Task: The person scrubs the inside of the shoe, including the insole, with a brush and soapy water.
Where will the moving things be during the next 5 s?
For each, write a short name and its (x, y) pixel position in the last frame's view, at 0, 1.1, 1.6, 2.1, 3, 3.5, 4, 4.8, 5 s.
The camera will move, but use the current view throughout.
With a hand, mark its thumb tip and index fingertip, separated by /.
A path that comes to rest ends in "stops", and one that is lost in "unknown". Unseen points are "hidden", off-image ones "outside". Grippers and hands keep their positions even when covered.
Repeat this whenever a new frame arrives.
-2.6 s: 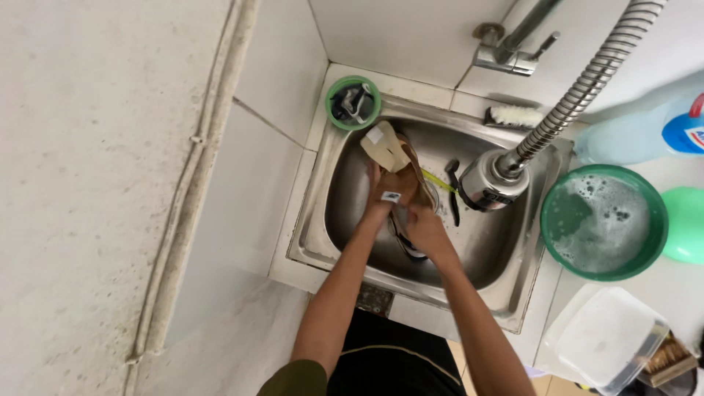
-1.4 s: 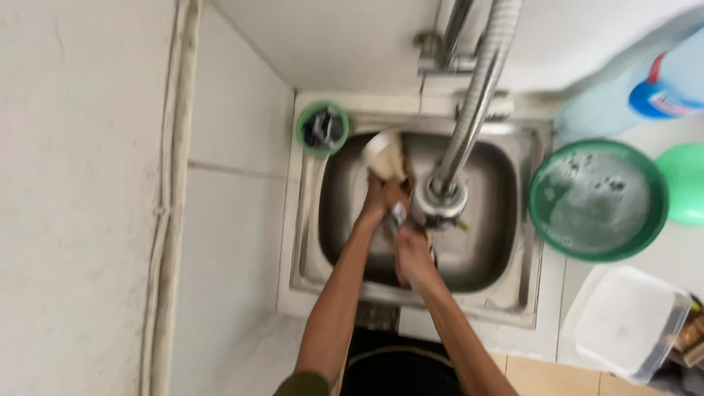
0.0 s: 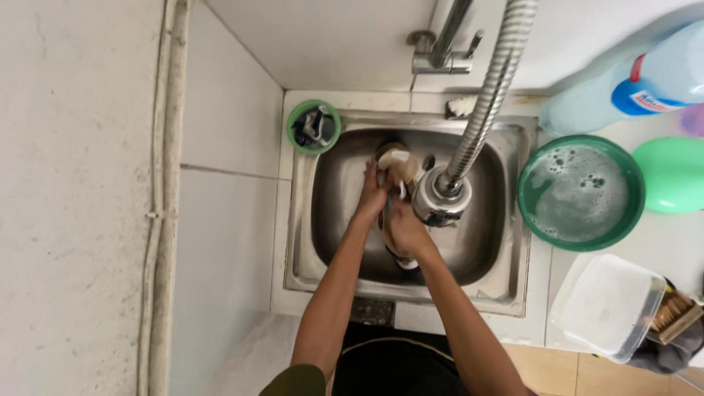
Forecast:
brown and tan sneaker: (396, 196) (389, 193) (395, 195) (399, 208) (404, 208) (394, 208) (393, 247) (410, 263) (415, 258)
teal scrub brush with white bristles: hidden (385, 222) (393, 206) (394, 199) (444, 247) (572, 220) (504, 257) (436, 281) (441, 274)
left hand: (394, 176)/(379, 149) (398, 161)/(377, 143) (399, 165)/(410, 163) (392, 158)/(392, 143) (384, 197)/(378, 199) (400, 231)/(402, 217) (393, 274)/(406, 273) (416, 265)/(410, 284) (409, 270)/(404, 296)
right hand: (394, 215)/(389, 214) (401, 223)/(394, 230) (394, 203)/(386, 203) (402, 212)/(402, 204) (462, 278)/(450, 254) (567, 257)/(574, 239) (528, 301)/(515, 276) (450, 305)/(452, 313) (457, 304)/(459, 311)

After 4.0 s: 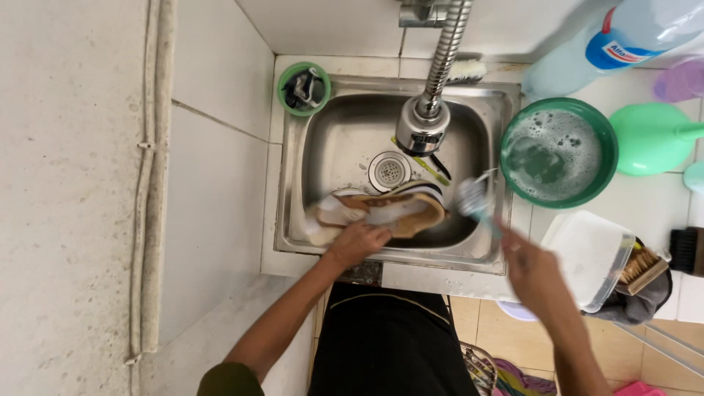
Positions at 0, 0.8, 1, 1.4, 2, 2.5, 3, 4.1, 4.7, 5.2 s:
brown and tan sneaker: (380, 212) (394, 225) (399, 220) (395, 222) (395, 209) (395, 209) (401, 233) (394, 219) (392, 206) (390, 202)
teal scrub brush with white bristles: (482, 211) (420, 243) (425, 237) (421, 248) (429, 232) (424, 234) (432, 251) (423, 261) (434, 223) (436, 224)
left hand: (379, 238)/(391, 237) (401, 227)/(395, 245) (393, 231)/(389, 256) (404, 261)/(391, 238) (415, 238)/(407, 238) (416, 237)/(396, 237) (434, 250)/(424, 254) (401, 242)/(392, 236) (408, 223)/(393, 236) (404, 219)/(390, 228)
right hand: (503, 250)/(492, 229) (432, 264)/(435, 273) (439, 264)/(442, 272) (440, 268)/(432, 265) (438, 269)/(430, 245) (439, 269)/(430, 250) (442, 275)/(447, 271) (441, 275)/(427, 267) (441, 257)/(433, 236) (451, 255)/(445, 239)

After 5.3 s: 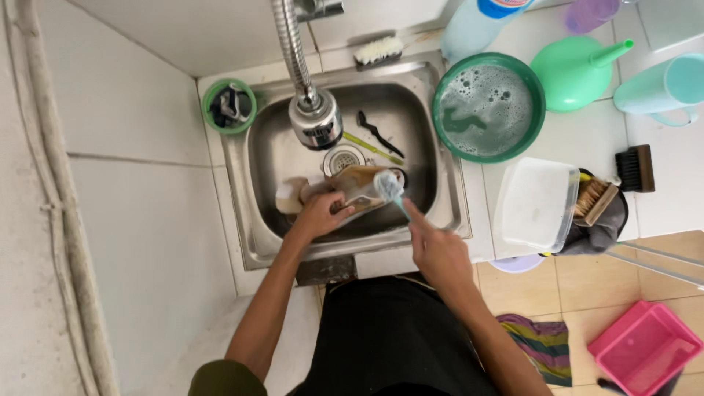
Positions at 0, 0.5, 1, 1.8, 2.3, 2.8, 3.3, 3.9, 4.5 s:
brown and tan sneaker: (345, 191) (362, 193) (333, 170) (362, 195) (356, 192) (354, 193) (351, 196) (369, 192) (368, 193)
teal scrub brush with white bristles: (395, 195) (488, 129) (477, 144) (327, 199) (322, 198) (321, 200) (315, 199) (479, 143) (338, 193)
left hand: (359, 220)/(347, 222) (358, 214)/(367, 216) (330, 193)/(320, 179) (336, 210)/(326, 174) (327, 207)/(327, 179) (327, 208)/(328, 183) (320, 208)/(321, 183) (337, 214)/(335, 180) (334, 214)/(331, 182)
right hand: (415, 237)/(407, 211) (496, 172)/(498, 146) (491, 173)/(491, 150) (332, 205)/(342, 205) (334, 207)/(346, 209) (334, 209)/(346, 210) (330, 205)/(340, 211) (487, 180)/(490, 170) (370, 221)/(367, 211)

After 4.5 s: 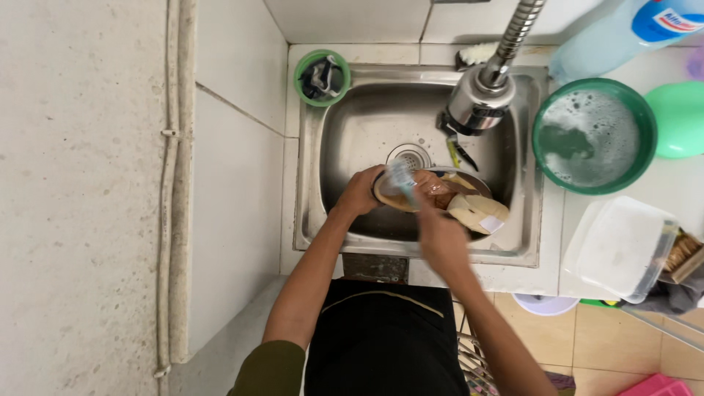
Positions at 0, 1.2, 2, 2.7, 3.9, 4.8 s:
teal scrub brush with white bristles: (406, 187) (370, 204) (372, 191) (374, 207) (379, 189) (410, 230)
right hand: (434, 223)/(432, 212) (386, 243)/(377, 217) (398, 227)/(385, 200) (396, 236)/(385, 212) (399, 230)/(390, 205) (428, 262)/(411, 239)

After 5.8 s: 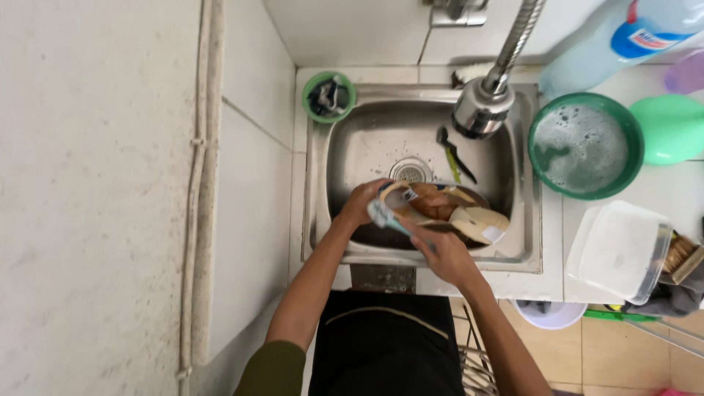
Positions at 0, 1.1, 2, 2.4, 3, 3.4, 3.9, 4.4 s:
brown and tan sneaker: (436, 208) (444, 205) (432, 197) (425, 194) (429, 187) (427, 195) (430, 199) (444, 191)
teal scrub brush with white bristles: (391, 221) (566, 178) (415, 209) (408, 169) (405, 161) (403, 204) (403, 180) (420, 185)
left hand: (396, 221)/(405, 186) (516, 254)/(505, 242) (394, 153)/(406, 151) (405, 135)/(417, 139) (400, 133)/(414, 132) (376, 139)/(411, 138) (381, 141)/(410, 139) (416, 144)/(421, 144)
right hand: (416, 246)/(405, 229) (578, 204)/(573, 187) (434, 224)/(415, 211) (421, 185)/(407, 176) (417, 189)/(407, 175) (417, 219)/(405, 207) (422, 198)/(411, 184) (434, 215)/(430, 195)

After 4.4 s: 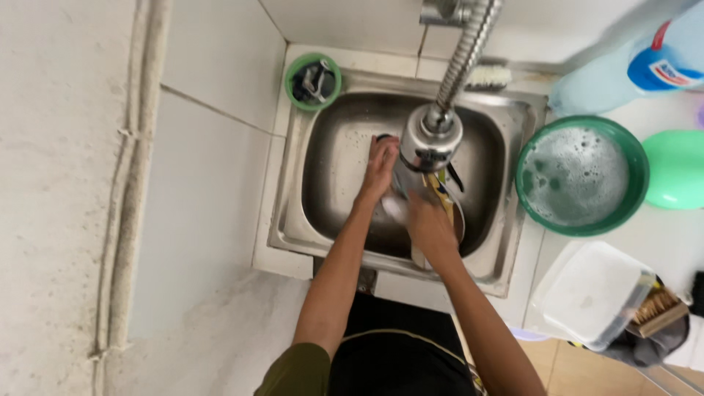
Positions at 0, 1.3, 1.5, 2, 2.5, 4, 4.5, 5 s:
brown and tan sneaker: (420, 201) (419, 202) (418, 206) (414, 210) (414, 197) (398, 207) (400, 206) (405, 200)
teal scrub brush with white bristles: (400, 189) (550, 202) (554, 208) (400, 232) (393, 194) (389, 209) (391, 195) (403, 231)
left hand: (399, 147)/(407, 146) (469, 251)/(464, 247) (443, 234)/(434, 228) (396, 224)/(396, 210) (393, 211)/(399, 206) (396, 225)/(368, 174) (388, 224)/(371, 177) (392, 229)/(373, 184)
right hand: (408, 223)/(410, 201) (553, 244)/(552, 215) (563, 245)/(563, 218) (415, 243)/(402, 221) (412, 223)/(402, 203) (407, 220)/(396, 208) (406, 213)/(395, 199) (429, 256)/(410, 239)

